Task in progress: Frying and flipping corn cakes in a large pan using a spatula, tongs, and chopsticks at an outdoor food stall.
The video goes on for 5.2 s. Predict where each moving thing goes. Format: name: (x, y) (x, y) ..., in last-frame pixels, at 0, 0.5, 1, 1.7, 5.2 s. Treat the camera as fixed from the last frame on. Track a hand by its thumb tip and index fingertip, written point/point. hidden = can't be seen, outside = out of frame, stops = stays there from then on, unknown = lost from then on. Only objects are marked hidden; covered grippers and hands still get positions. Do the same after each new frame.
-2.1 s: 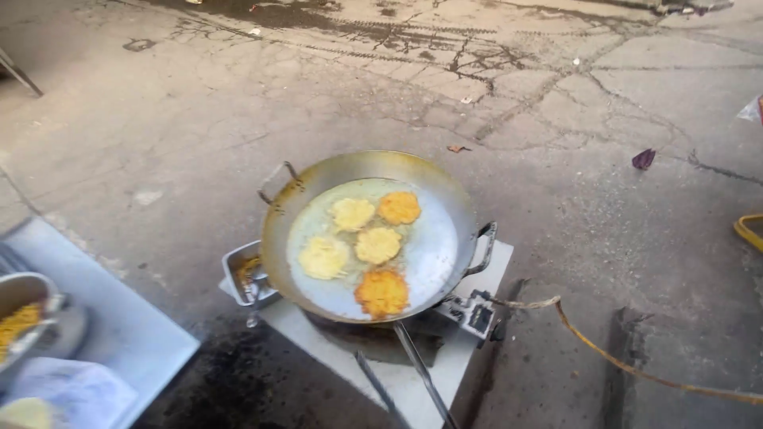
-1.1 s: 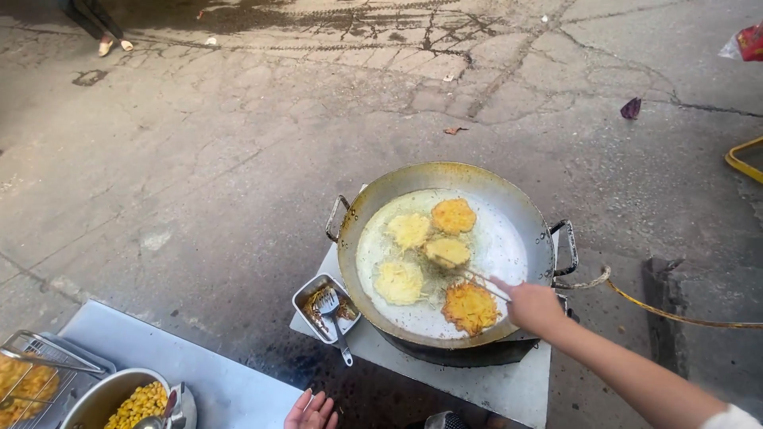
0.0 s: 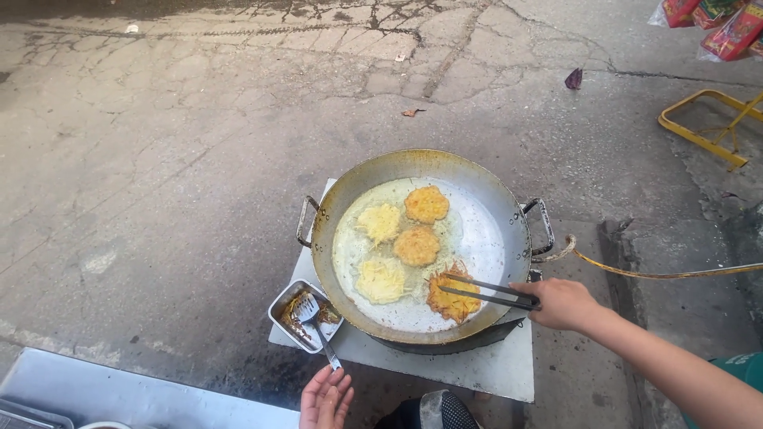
metal tongs: (491, 292) (483, 256) (412, 260) (455, 251) (481, 234)
round golden corn cake: (416, 245) (436, 243) (479, 241) stops
pale shredded fritter: (379, 222) (379, 222) (379, 222) (419, 240) (423, 242)
left hand: (333, 387)/(328, 371) (349, 382)/(346, 365) (356, 387)/(353, 371) (349, 393)/(343, 381) (298, 372)/(292, 356)
right hand: (537, 309)/(510, 286) (510, 273)/(487, 256) (435, 279)/(422, 256) (481, 256)/(462, 248) (514, 262)/(507, 236)

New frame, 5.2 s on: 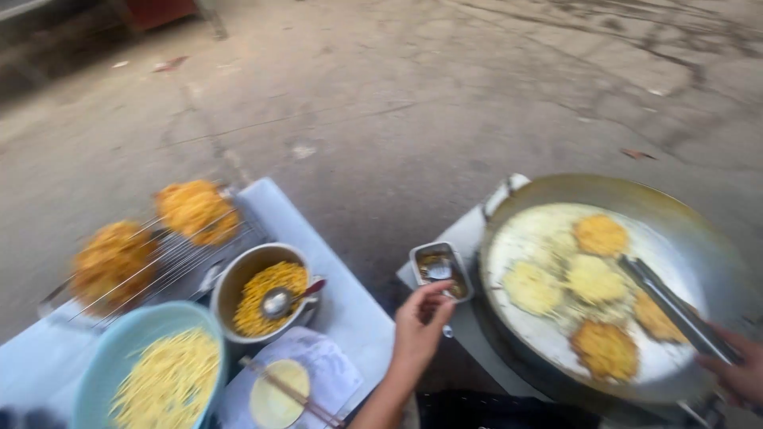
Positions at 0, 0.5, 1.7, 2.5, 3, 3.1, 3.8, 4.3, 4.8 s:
metal tongs: (680, 313) (678, 398) (740, 385) (551, 249) (663, 312) (735, 343) (646, 324) (628, 299) (620, 263)
dark golden shredded fritter: (604, 350) (604, 350) (625, 327) (494, 237) (500, 245) stops
pale shredded fritter: (595, 279) (595, 279) (595, 279) (595, 279) (595, 279) (595, 279) (595, 279) (612, 288) (610, 295)
left hand: (450, 303)/(451, 289) (478, 331)/(483, 315) (473, 337)/(480, 323) (448, 332)/(452, 319) (460, 334)/(466, 322) (461, 333)/(467, 322) (469, 346)/(476, 334) (438, 348)/(442, 336) (442, 359)/(445, 348)
right hand: (709, 366)/(716, 335) outside/(707, 409) outside (566, 283)/(565, 254) (689, 360)/(670, 316) (743, 384)/(730, 348) (689, 372)/(662, 332) (663, 325)/(647, 321) (651, 297)/(631, 272)

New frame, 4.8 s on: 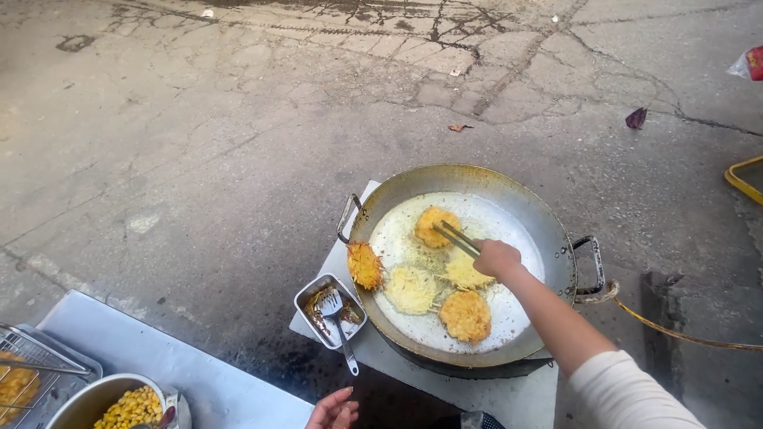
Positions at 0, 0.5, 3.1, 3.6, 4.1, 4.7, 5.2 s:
metal tongs: (463, 241) (441, 265) outside outside (346, 304) (447, 340) (462, 265)
dark golden shredded fritter: (364, 265) (364, 265) outside outside outside hidden hidden
round golden corn cake: (436, 226) (434, 242) stops
right hand: (491, 261)/(473, 244) (476, 287)/(454, 261) outside outside (373, 349)/(375, 305) (486, 368)/(463, 334) (485, 291)/(475, 266)

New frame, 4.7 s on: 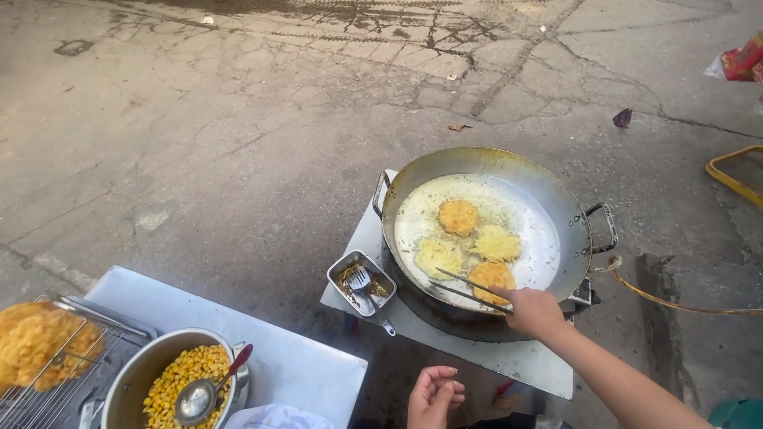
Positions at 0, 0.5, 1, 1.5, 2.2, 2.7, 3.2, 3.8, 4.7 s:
metal tongs: (477, 292) (485, 228) (542, 250) (524, 235) (568, 242) (531, 236) (544, 231) (510, 229) (495, 268)
round golden corn cake: (458, 216) (454, 212) (443, 211) (443, 211) (443, 211) (443, 211) (443, 211) (484, 224) (532, 211)
pale shredded fritter: (495, 243) (495, 243) (496, 231) (486, 222) (506, 220) (497, 227) (547, 250) stops
left hand: (450, 380)/(455, 374) (446, 351)/(449, 345) (433, 334)/(436, 327) (433, 342)/(436, 334) (441, 338)/(445, 330) (447, 342)/(451, 334) (435, 348)/(440, 340) (428, 354)/(432, 346) (438, 348)/(443, 341)
right hand: (515, 313)/(491, 286) (508, 249)/(496, 230) (575, 263)/(550, 246) (558, 257)/(536, 236) (579, 257)/(578, 243) (562, 254)/(543, 236) (583, 248)/(556, 234) (536, 237)/(527, 240) (541, 277)/(507, 259)

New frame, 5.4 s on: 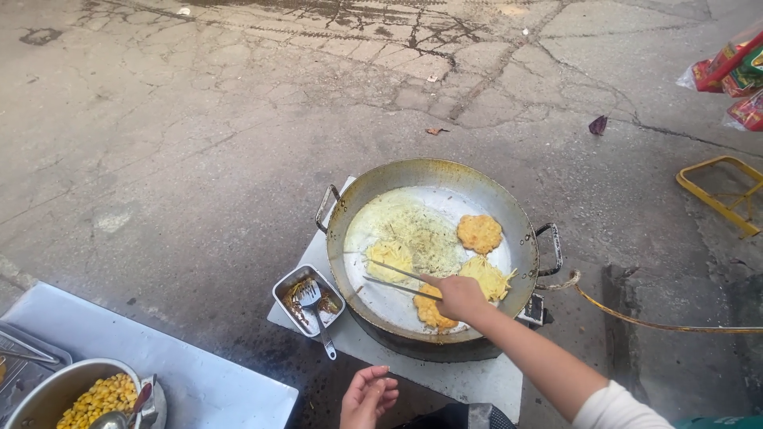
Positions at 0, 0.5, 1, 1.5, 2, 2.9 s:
metal tongs: (408, 281) (482, 272) (409, 296) (363, 288) (487, 280) (460, 310)
round golden corn cake: (432, 307) (432, 307) (432, 307) (432, 307) (432, 307) (408, 295)
pale shredded fritter: (389, 261) (419, 247) stops
left hand: (380, 377)/(387, 371) (353, 388)/(358, 379) (359, 390)/(365, 382) (351, 391)/(357, 382) (347, 393)/(353, 384) (343, 396)/(350, 386)
right hand: (446, 298)/(425, 274) (519, 288)/(496, 269) (445, 311)/(420, 291) (395, 309)/(377, 283) (516, 305)/(498, 279) (490, 331)/(472, 305)

